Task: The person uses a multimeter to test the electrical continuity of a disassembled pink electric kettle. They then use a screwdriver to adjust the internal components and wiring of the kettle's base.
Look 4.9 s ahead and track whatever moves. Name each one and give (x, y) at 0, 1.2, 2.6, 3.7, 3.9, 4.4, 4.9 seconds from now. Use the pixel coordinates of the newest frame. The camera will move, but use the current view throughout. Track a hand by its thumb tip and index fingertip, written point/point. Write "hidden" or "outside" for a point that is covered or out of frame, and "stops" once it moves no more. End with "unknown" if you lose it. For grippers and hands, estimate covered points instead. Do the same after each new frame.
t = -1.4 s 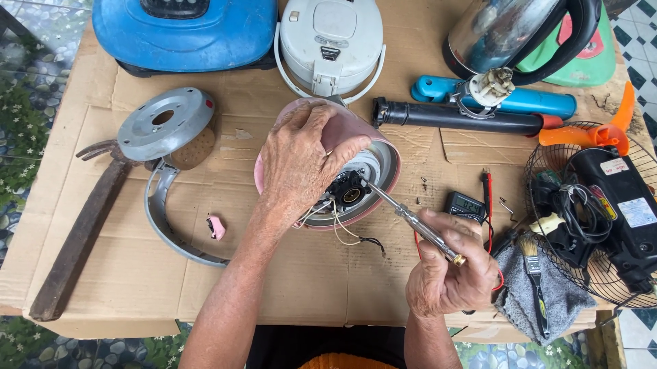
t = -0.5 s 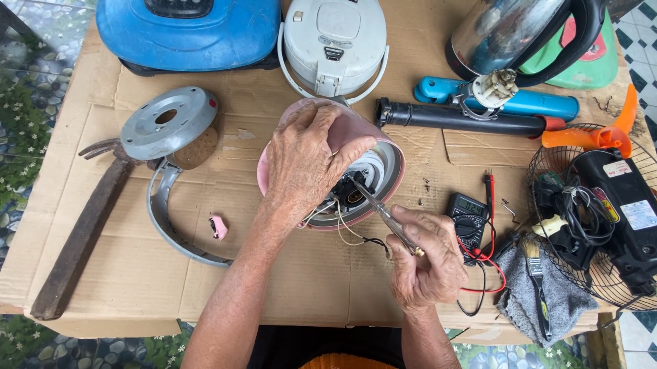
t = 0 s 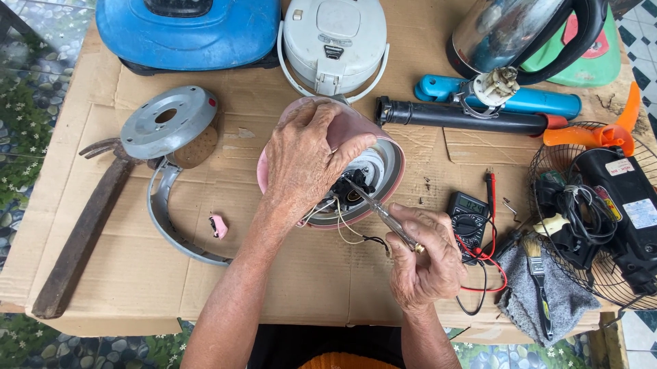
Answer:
clear-handled tester screwdriver: (386, 216) (407, 210) (382, 210) (379, 209) (381, 210) (417, 227) (404, 227)
left hand: (373, 140)/(343, 113) (364, 118)/(335, 100) (367, 116)/(337, 100) (370, 119)/(338, 101) (371, 121)/(339, 101) (389, 172)/(359, 133) (335, 202)/(319, 163)
right hand: (386, 232)/(407, 226) (415, 223)/(440, 211) (386, 226)/(409, 216) (381, 222)/(404, 211) (389, 225)/(410, 211) (432, 234)/(452, 225) (407, 232)/(423, 215)

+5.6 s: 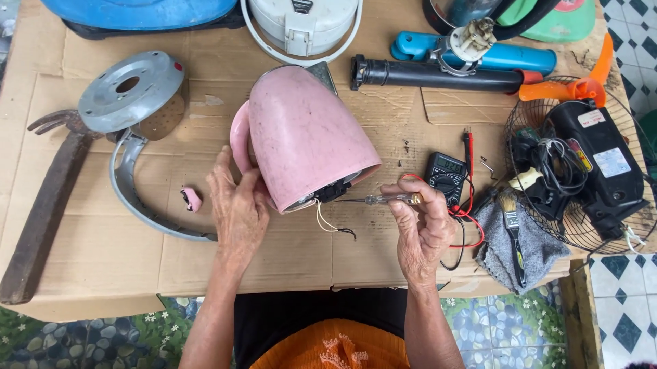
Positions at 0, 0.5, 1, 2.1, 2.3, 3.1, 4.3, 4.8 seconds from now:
pink electric kettle: (306, 138) (300, 144) (305, 152) (308, 173) (309, 174) (307, 169) (315, 169) (316, 167)
clear-handled tester screwdriver: (382, 199) (410, 211) (489, 252) (384, 256) (388, 259) (386, 254) (408, 245) (408, 240)
left hand: (257, 194)/(257, 176) (295, 214)/(288, 207) (318, 217)/(282, 219) (303, 245)/(262, 240) (305, 245)/(263, 240) (308, 241)/(269, 237) (325, 240)/(288, 225) (324, 237)/(288, 223)
right hand: (390, 200)/(398, 185) (423, 215)/(435, 200) (542, 266)/(566, 266) (405, 285)/(426, 270) (405, 284)/(427, 272) (402, 273)/(427, 251) (434, 269)/(464, 249) (432, 260)/(460, 238)

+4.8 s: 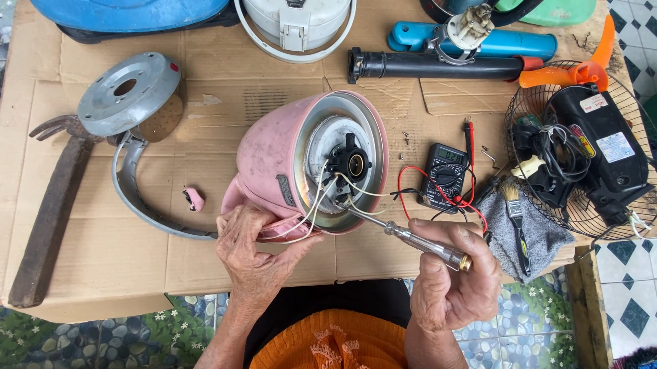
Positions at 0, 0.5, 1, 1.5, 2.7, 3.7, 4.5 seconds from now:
pink electric kettle: (310, 164) (309, 160) (310, 154) (313, 151) (309, 166) (299, 177) (287, 171)
clear-handled tester screwdriver: (404, 235) (399, 231) (404, 213) (410, 208) (420, 235) (394, 240) (350, 265)
left hand: (321, 235)/(284, 221) (326, 233)/(283, 226) (322, 223)/(282, 227) (324, 219)/(283, 217) (313, 240)/(264, 229) (297, 254)/(252, 239) (280, 251)/(234, 237)
right hand: (429, 255)/(456, 231) (420, 250)/(461, 225) (428, 220)/(458, 205) (430, 214)/(481, 196) (441, 244)/(502, 229) (419, 253)/(466, 243) (353, 294)/(396, 311)

